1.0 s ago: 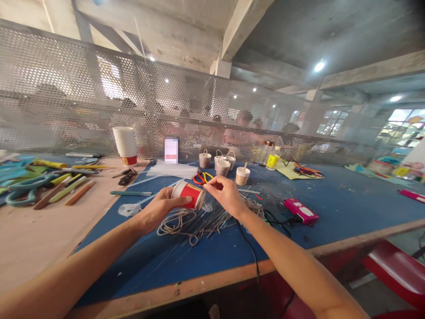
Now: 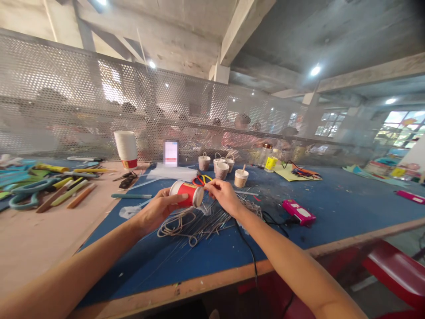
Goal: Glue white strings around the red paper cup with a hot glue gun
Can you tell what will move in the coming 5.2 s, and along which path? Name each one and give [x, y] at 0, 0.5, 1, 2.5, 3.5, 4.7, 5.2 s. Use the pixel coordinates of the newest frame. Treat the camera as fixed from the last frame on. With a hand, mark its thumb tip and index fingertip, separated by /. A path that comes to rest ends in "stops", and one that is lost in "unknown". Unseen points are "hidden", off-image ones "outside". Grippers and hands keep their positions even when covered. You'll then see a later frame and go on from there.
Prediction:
red and white paper cup: [187, 194] [186, 191] [184, 191] [173, 180] [183, 192] [178, 186] [177, 185]
blue hot glue gun: hidden hidden hidden hidden [214, 194] [214, 182] [212, 170]
left hand: [190, 196]/[195, 191] [190, 196]/[195, 192] [189, 192]/[191, 192] [180, 182]/[181, 180] [189, 194]/[192, 193] [183, 187]/[185, 186] [181, 186]/[182, 185]
right hand: [205, 185]/[205, 190] [201, 191]/[202, 191] [204, 190]/[203, 185] [198, 194]/[199, 194] [185, 143]/[187, 142] [218, 184]/[224, 192] [216, 179]/[217, 184]

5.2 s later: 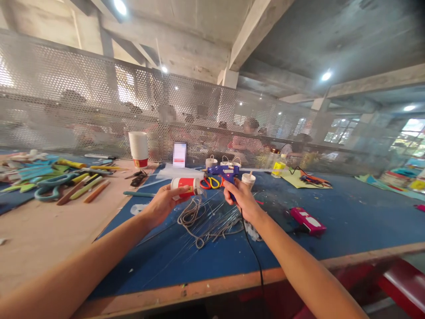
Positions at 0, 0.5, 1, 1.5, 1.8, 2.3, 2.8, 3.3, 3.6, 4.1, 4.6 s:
blue hot glue gun: [223, 173] [225, 180] [215, 190] stops
right hand: [225, 182]/[225, 187] [218, 189]/[214, 191] [210, 199]/[213, 199] [210, 199]/[215, 197] [210, 200]/[214, 197] [210, 200]/[216, 198] [210, 200]/[216, 199] [210, 201]/[215, 197] stops

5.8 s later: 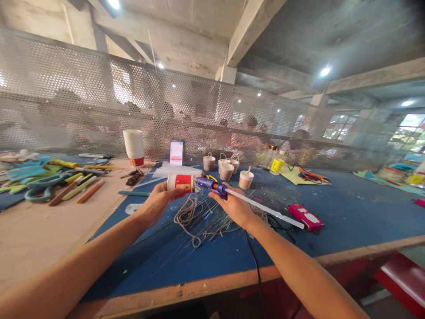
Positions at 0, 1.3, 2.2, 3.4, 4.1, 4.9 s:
red and white paper cup: [182, 183] [178, 182] [186, 186] [194, 197] stops
left hand: [189, 186]/[189, 183] [185, 183]/[185, 181] [191, 187]/[192, 186] [201, 202]/[201, 201] stops
right hand: [211, 194]/[215, 190] [220, 188]/[221, 196] [199, 203]/[204, 195] [209, 191]/[211, 193] stops

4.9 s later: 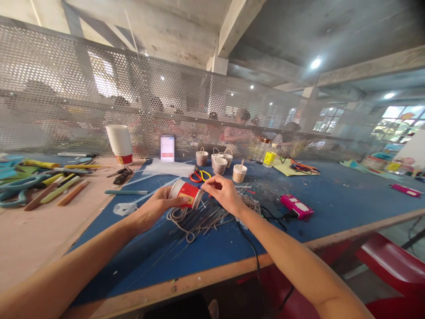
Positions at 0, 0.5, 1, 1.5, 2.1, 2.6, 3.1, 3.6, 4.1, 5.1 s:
red and white paper cup: [186, 194] [186, 193] [186, 193] [186, 193] [184, 192] [182, 189] [181, 186] [185, 187] [184, 192] [173, 181]
left hand: [190, 199]/[192, 198] [191, 200]/[192, 198] [191, 198]/[192, 197] [189, 196]/[191, 194] [186, 192]/[187, 191] [182, 188]/[187, 185] [181, 186]/[186, 182] [186, 194]/[192, 190] [188, 190]/[191, 190] [182, 183]/[181, 183]
right hand: [202, 186]/[204, 189] [202, 186]/[205, 189] [203, 187]/[205, 189] [203, 186]/[205, 188] [203, 186]/[207, 189] [201, 187]/[206, 190] [204, 184]/[203, 187] [198, 189]/[201, 191] [204, 187]/[201, 181] [203, 194]/[195, 196]

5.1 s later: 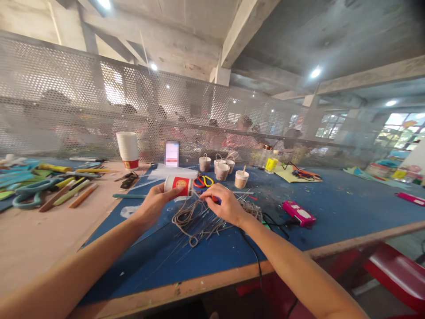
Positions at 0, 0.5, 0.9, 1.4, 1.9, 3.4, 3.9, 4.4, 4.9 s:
red and white paper cup: [179, 186] [175, 182] [174, 181] [181, 185] [185, 192] [187, 194] [183, 189] [180, 186] [175, 185]
blue hot glue gun: [214, 198] [214, 198] [216, 197] [216, 203] [216, 203] [218, 198] [218, 183] [218, 167] [215, 173]
left hand: [187, 188]/[186, 188] [182, 183]/[179, 183] [177, 180]/[177, 180] [178, 183]/[186, 179] [180, 190]/[192, 185] [184, 193]/[191, 192] [180, 187]/[188, 182] [181, 184]/[184, 182] [178, 184]/[179, 181]
right hand: [206, 198]/[199, 200] [222, 191]/[228, 196] [216, 195]/[230, 205] [197, 193]/[197, 175] [214, 166]/[216, 169] [217, 196]/[229, 203] [218, 188]/[225, 195] [221, 178]/[217, 175] [213, 183]/[210, 183]

